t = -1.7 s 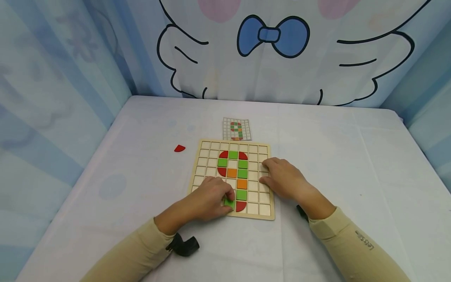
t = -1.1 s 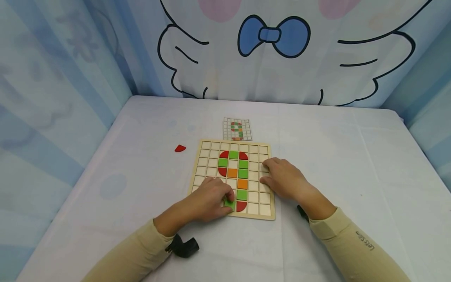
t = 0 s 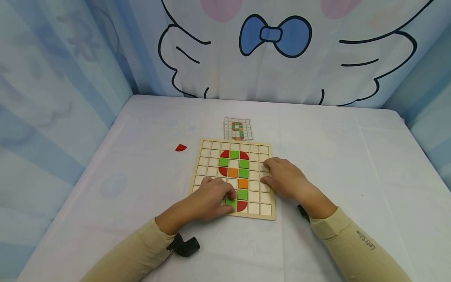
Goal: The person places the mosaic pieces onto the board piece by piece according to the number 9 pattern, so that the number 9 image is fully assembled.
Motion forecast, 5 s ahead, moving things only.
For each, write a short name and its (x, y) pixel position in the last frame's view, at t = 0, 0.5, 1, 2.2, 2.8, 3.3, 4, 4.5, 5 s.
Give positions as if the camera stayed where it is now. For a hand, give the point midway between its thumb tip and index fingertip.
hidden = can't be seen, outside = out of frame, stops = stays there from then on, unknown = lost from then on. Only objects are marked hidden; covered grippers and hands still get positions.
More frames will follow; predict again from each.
left hand: (236, 205) (236, 205) (236, 205) (224, 181) (191, 155) (183, 152) (182, 149) (184, 151) (185, 151)

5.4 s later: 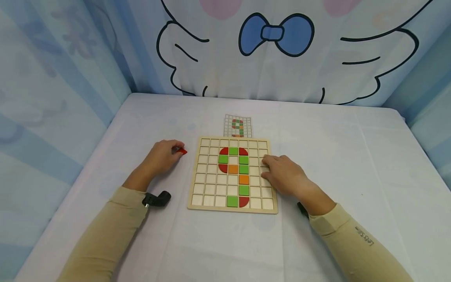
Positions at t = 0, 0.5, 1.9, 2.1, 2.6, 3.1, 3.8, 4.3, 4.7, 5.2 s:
red quarter-circle mosaic tile: (182, 151) (182, 150) (182, 150) (182, 149) (182, 150) (187, 152) (211, 171) (218, 187) (219, 192) (220, 197)
left hand: (185, 150) (185, 150) (185, 149) (186, 149) (187, 150) (193, 152) (215, 172) (222, 188) (225, 194) (226, 198)

